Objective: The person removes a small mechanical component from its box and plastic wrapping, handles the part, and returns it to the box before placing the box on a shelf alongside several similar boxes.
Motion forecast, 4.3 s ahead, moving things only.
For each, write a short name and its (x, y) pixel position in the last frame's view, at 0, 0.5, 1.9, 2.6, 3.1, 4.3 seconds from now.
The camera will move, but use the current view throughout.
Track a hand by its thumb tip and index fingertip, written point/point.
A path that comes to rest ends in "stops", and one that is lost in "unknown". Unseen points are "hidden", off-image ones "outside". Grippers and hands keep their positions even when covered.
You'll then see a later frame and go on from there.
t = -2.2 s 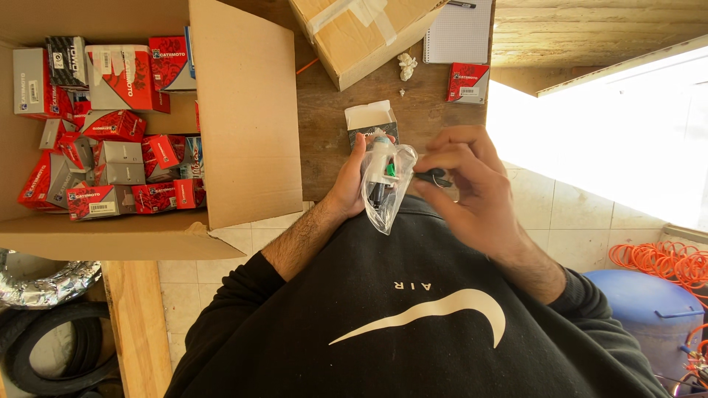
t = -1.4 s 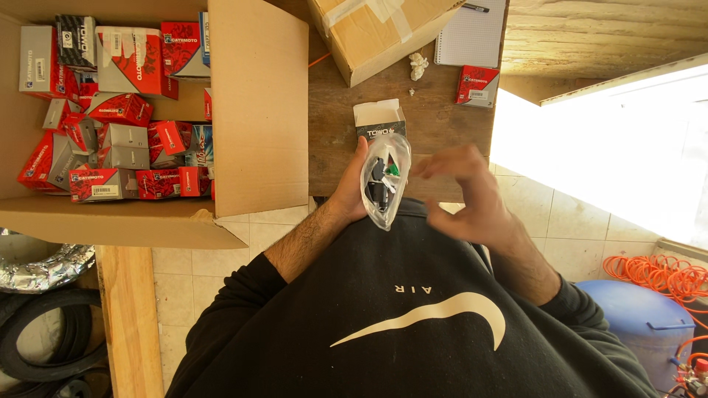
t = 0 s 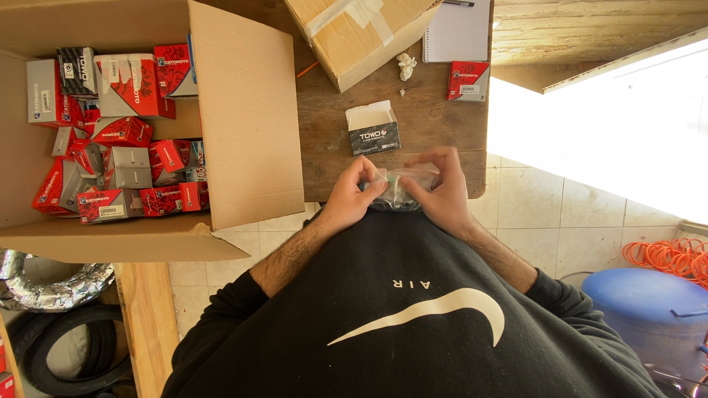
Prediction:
black TOWO ignition switch box: (373, 133) (373, 133) (387, 162) (389, 173) (394, 182) (376, 202)
ignition switch in clear plastic bag: (396, 190) (392, 179) (415, 148) (401, 178) (395, 193) hidden
left hand: (384, 182)/(369, 181) (389, 162)/(387, 153) (380, 187)/(384, 160) (383, 210)/(380, 163) (364, 226)/(378, 169) (352, 177)/(368, 176)
right hand: (404, 180)/(426, 157) (378, 198)/(391, 136) (409, 163)/(412, 140) (405, 188)/(410, 163) (465, 196)/(467, 117) (401, 184)/(397, 179)

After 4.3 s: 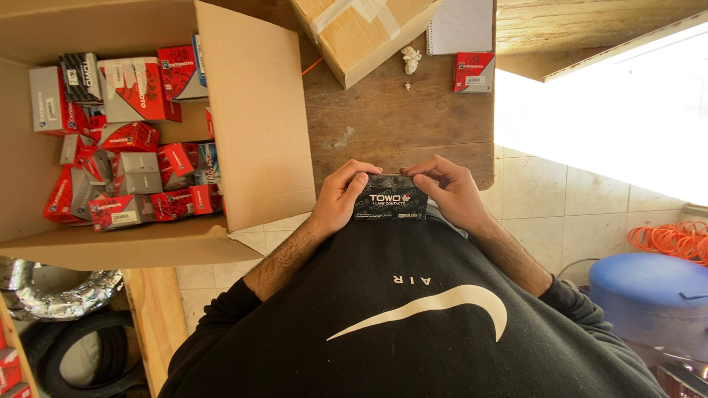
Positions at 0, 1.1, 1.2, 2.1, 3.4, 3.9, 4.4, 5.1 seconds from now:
black TOWO ignition switch box: (389, 198) (393, 245) (388, 256) outside outside outside outside outside
left hand: (364, 174)/(379, 172) (378, 252)/(380, 236) (370, 265)/(369, 250) outside outside outside outside outside
right hand: (414, 178)/(409, 174) (422, 260)/(389, 229) (419, 269)/(381, 238) outside outside outside outside outside

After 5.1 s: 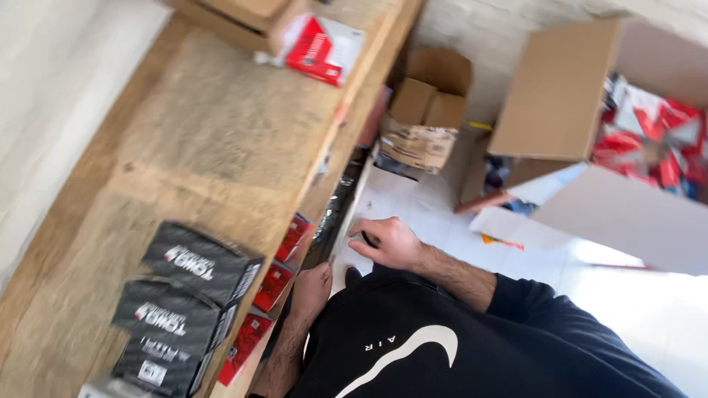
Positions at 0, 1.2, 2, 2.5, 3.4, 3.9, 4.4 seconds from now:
small black TOWO horn box: hidden (606, 89) (606, 89) (607, 86) (597, 91) (606, 88) outside
left hand: (331, 268)/(318, 281) (549, 308)/(521, 307) (615, 176)/(607, 170) (583, 120)/(582, 90) (580, 130)/(563, 108) (608, 98)/(568, 96) outside/(700, 133)
right hand: (349, 242)/(352, 235) (550, 340)/(547, 346) (657, 173)/(644, 162) (612, 93)/(593, 109) (612, 89)/(601, 113) (614, 85)/(592, 97) outside

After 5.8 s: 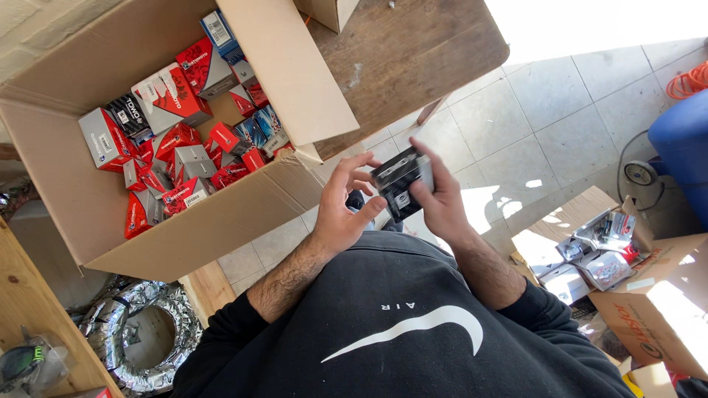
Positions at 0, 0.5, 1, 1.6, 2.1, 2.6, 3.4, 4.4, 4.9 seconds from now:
small black TOWO horn box: (403, 182) (367, 101) (366, 51) outside outside outside (414, 18) outside outside
round brass horn with metal bracket: hidden hidden hidden hidden hidden hidden hidden (403, 61) (419, 56)
clear plastic horn bag: hidden hidden hidden hidden hidden hidden hidden (391, 62) (412, 57)
left hand: (388, 200)/(372, 157) (346, 127)/(354, 90) (371, 92)/(351, 55) (488, 25)/outside (471, 14)/(444, 28) (402, 16)/outside (403, 55)/(396, 52) (398, 61)/(378, 56) (395, 45)/(404, 55)
right hand: (414, 184)/(417, 143) (368, 144)/(422, 61) (398, 86)/(385, 89) (496, 2)/(455, 28) (454, 59)/(449, 4) (432, 61)/(422, 2) (412, 79)/(400, 17) (421, 71)/(406, 57) (428, 45)/(419, 47)

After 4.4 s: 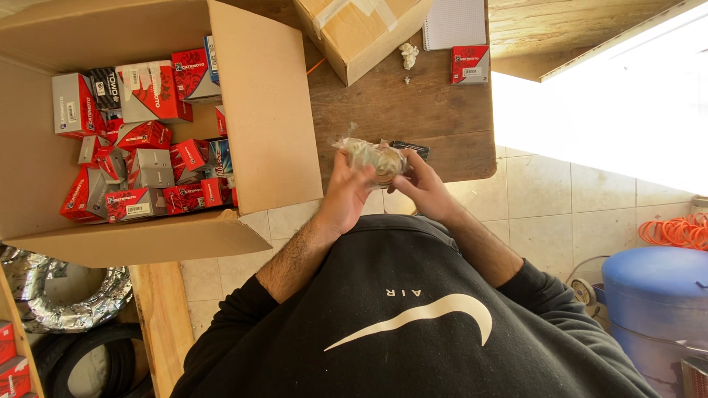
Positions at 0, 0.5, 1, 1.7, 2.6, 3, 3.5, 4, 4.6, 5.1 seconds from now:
round brass horn with metal bracket: (382, 161) (393, 169) (404, 166) (400, 161) (381, 131) (392, 144) (400, 160) (399, 149) (400, 142) (407, 146)
clear plastic horn bag: (371, 158) (387, 168) (388, 169) (390, 158) (422, 144) (429, 195) (417, 190) (425, 176) (425, 174) (422, 191)
left hand: (373, 166)/(361, 147) (372, 156)/(379, 165) (358, 157)/(358, 164) (381, 171)/(379, 172) (364, 140)/(365, 144) (361, 141)/(367, 150) (399, 173)/(396, 144) (404, 161)/(393, 141) (400, 150)/(390, 127) (397, 153)/(400, 135)
right hand: (395, 177)/(389, 154) (407, 162)/(400, 156) (421, 159)/(405, 153) (415, 154)/(417, 141) (451, 131)/(459, 142) (416, 163)/(408, 144) (407, 157)/(404, 147) (407, 151)/(412, 149) (413, 147)/(420, 127) (413, 155)/(413, 144)

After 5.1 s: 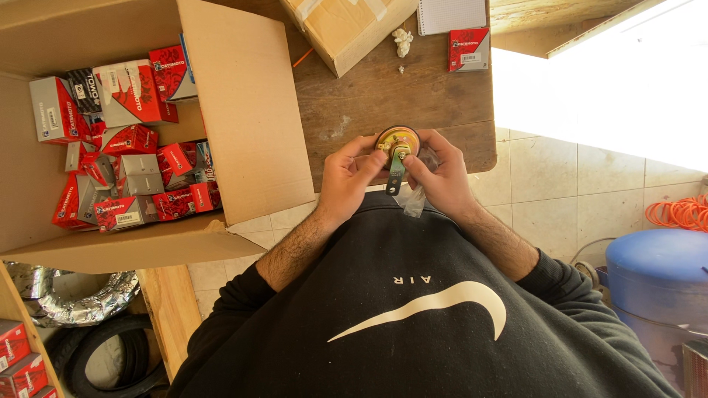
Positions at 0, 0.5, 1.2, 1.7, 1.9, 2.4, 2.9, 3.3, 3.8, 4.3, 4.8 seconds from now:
round brass horn with metal bracket: (397, 147) (393, 152) (372, 176) (378, 180) (374, 177) (371, 149) (375, 162) (388, 156) (387, 152) (394, 159) (386, 169)
clear plastic horn bag: (414, 193) (410, 200) (421, 154) (405, 160) (402, 158) (398, 148) (386, 163) (389, 162) (385, 157) (389, 157) (385, 148)
left hand: (386, 156)/(389, 136) (373, 152)/(382, 129) (376, 180)/(381, 163) (390, 198)/(387, 163) (388, 191)/(383, 155) (367, 159)/(355, 140) (371, 163)/(361, 143) (396, 177)/(363, 130) (374, 149)/(374, 150) (405, 173)/(388, 132) (389, 144)/(380, 139)
right hand: (403, 156)/(404, 143) (399, 161)/(394, 132) (447, 109)/(433, 98) (405, 138)/(401, 114) (392, 165)/(388, 128) (395, 156)/(395, 128) (384, 175)/(380, 149) (384, 175)/(385, 147) (400, 146)/(382, 140) (417, 122)/(392, 124) (382, 149)/(386, 149)

